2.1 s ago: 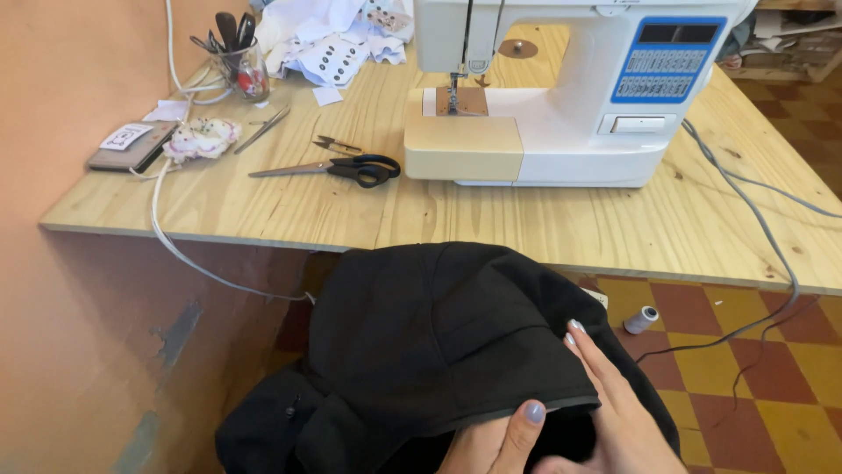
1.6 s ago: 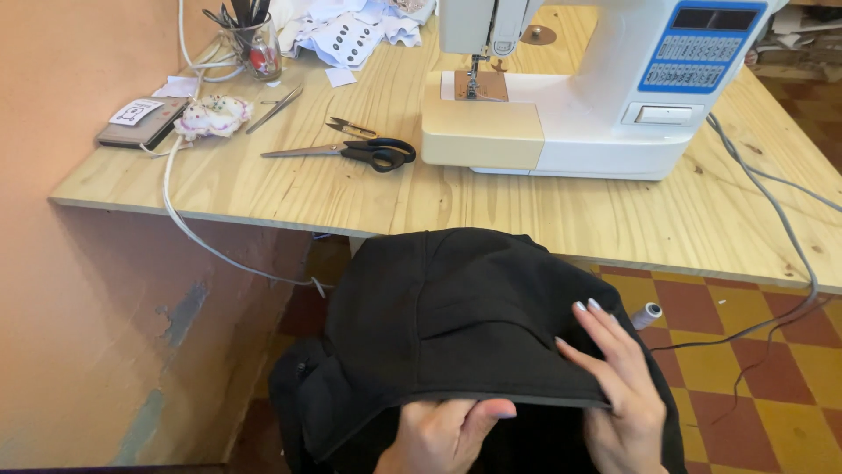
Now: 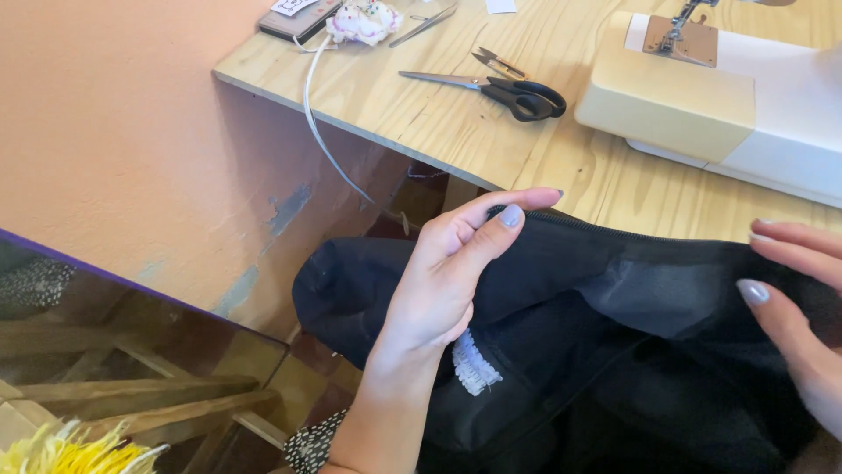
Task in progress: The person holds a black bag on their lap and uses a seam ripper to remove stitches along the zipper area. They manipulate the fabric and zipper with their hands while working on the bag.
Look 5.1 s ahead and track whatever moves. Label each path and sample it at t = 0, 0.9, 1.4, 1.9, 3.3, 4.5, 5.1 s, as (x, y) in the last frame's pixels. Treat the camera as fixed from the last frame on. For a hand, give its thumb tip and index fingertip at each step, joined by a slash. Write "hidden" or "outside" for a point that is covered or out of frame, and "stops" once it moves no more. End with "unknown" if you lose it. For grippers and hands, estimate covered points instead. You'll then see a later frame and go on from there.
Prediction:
black zippered bag with mesh lining: (579, 342) (609, 354) (630, 367) (718, 381) (714, 452) (665, 391) (661, 380)
left hand: (520, 212)/(551, 197) (482, 216)/(508, 199) (423, 213)/(438, 197) (512, 247)/(501, 246) (527, 310)/(514, 323) (506, 238)/(461, 265) (505, 237)/(467, 266)

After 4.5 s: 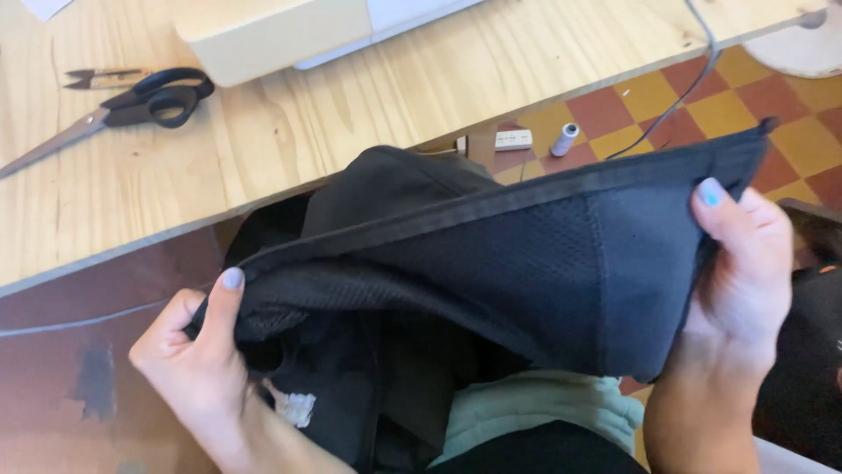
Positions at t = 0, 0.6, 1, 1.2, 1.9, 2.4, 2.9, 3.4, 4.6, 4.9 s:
black zippered bag with mesh lining: (454, 283) (450, 272) (452, 277) (453, 279) (430, 282) (307, 250) (302, 241) (351, 244) (383, 191) (442, 170)
small metal thread snips: (103, 78) (103, 78) (103, 78) (103, 78) (103, 78) (103, 78) (103, 78) hidden (567, 76) (601, 91)
left hand: (234, 270)/(203, 348) (245, 261)/(227, 329) (247, 263)/(227, 331) (248, 261)/(236, 325) (257, 249)/(222, 237) (496, 146)/(483, 121) (384, 125)/(409, 117) (416, 148)/(410, 157) (460, 89)/(497, 69) (528, 95)/(559, 79)
right hand: (705, 196)/(691, 174) (710, 202)/(686, 206) (705, 201)/(732, 181) (777, 276)/(762, 260) (671, 194)/(707, 201) unknown

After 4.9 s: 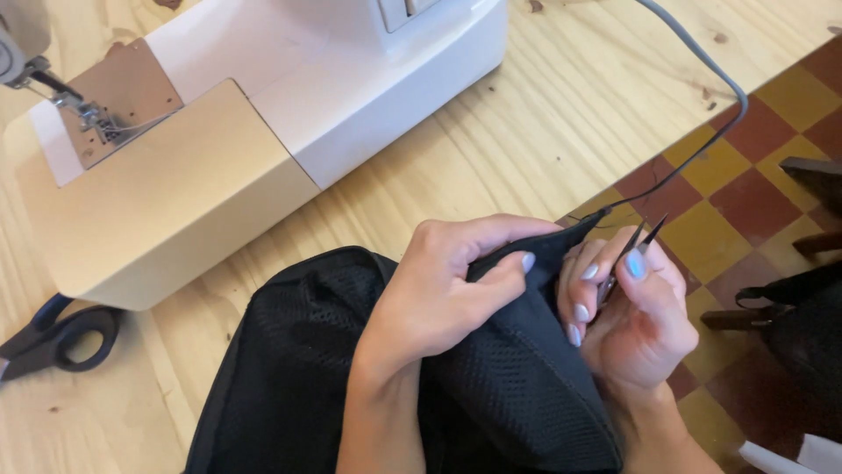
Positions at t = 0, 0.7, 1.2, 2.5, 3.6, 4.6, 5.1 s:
black zippered bag with mesh lining: (434, 388) (396, 416) (398, 406) (395, 405) stops
small metal thread snips: (624, 258) (602, 283) (606, 305) (563, 330) (545, 331) (541, 336) (531, 324)
left hand: (523, 261)/(558, 230) (507, 257)/(533, 250) (495, 252)/(516, 234) (499, 266)/(516, 286) (501, 262)/(510, 274) (499, 262)/(499, 288) (497, 264)/(496, 286)
right hand: (624, 260)/(595, 281) (615, 251)/(584, 278) (615, 269)/(572, 284) (550, 295)/(515, 300) (533, 294)/(504, 299) (532, 297)/(500, 307) (520, 301)/(493, 305)

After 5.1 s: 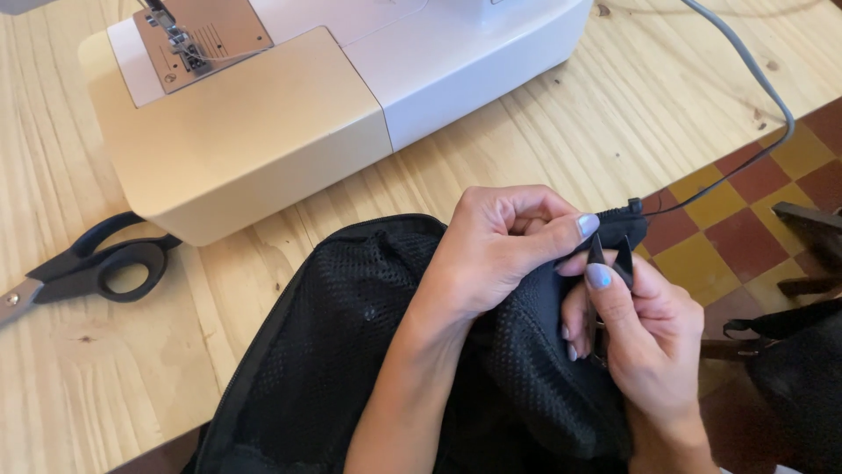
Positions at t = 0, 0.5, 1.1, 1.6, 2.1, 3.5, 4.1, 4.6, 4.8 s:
small metal thread snips: (604, 292) (611, 286) (610, 291) (623, 295) (615, 296) (612, 301) (614, 303) (607, 302) (607, 302)
left hand: (594, 223)/(587, 246) (592, 220)/(584, 247) (603, 230)/(587, 266) (597, 228)/(599, 246) (596, 230)/(597, 247) (595, 223)/(599, 238) (596, 229)/(605, 239) (595, 229)/(598, 246) (594, 227)/(598, 244)
right hand: (600, 267)/(567, 271) (598, 269)/(573, 275) (606, 266)/(579, 276) (640, 254)/(598, 306) (618, 260)/(606, 303) (613, 255)/(581, 302) stops

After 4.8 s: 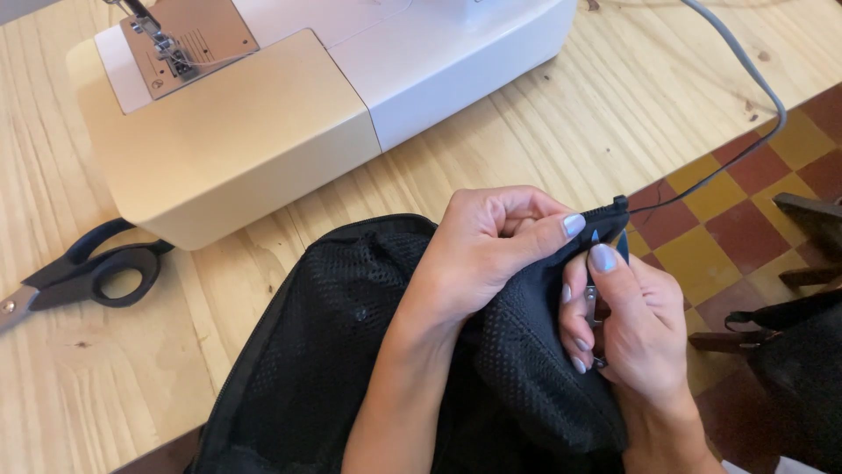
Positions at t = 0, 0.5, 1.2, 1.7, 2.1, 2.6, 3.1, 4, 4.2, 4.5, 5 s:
small metal thread snips: (595, 296) (595, 296) (617, 289) (611, 293) (612, 293) (613, 292) (608, 293) (606, 300) (606, 300) (607, 298) (619, 296)
left hand: (579, 222)/(584, 239) (580, 224)/(580, 239) (586, 237)/(589, 251) (571, 224)/(589, 223) (569, 227)/(588, 216) (569, 227)/(584, 224) (572, 226)/(580, 238) (577, 238)/(587, 241) (577, 236)/(585, 240) (577, 234)/(585, 241) (569, 230)/(588, 222)
right hand: (600, 249)/(569, 297) (606, 249)/(571, 289) (639, 247)/(594, 299) (639, 242)/(584, 306) (639, 240)/(585, 303) (634, 236)/(587, 303) (640, 247)/(580, 303) (624, 259)/(588, 307) (624, 257)/(588, 307) (623, 256)/(589, 305) (643, 248)/(593, 309)

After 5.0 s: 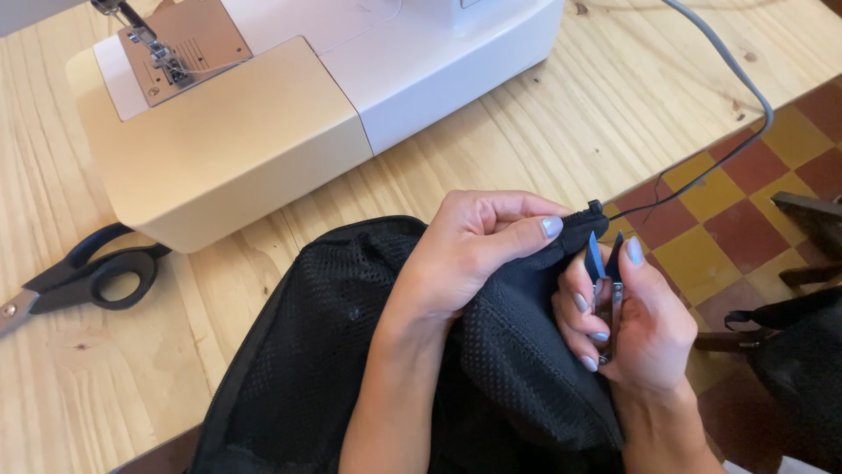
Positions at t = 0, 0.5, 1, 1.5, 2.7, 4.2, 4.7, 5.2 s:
small metal thread snips: (606, 292) (607, 290) (604, 291) (606, 284) (644, 265) (634, 321) (611, 305) (606, 301)
left hand: (557, 228)/(576, 221) (555, 225)/(570, 216) (559, 231)/(576, 228) (564, 238)/(583, 246) (587, 262)/(597, 237) (577, 269)/(607, 233) (579, 263)/(604, 226) (575, 265)/(602, 235)
right hand: (628, 245)/(582, 306) (624, 244)/(584, 298) (630, 245)/(579, 299) (638, 253)/(579, 300) (615, 247)/(607, 239) (613, 275)/(581, 304) (599, 278)/(581, 296) (597, 276)/(576, 296)

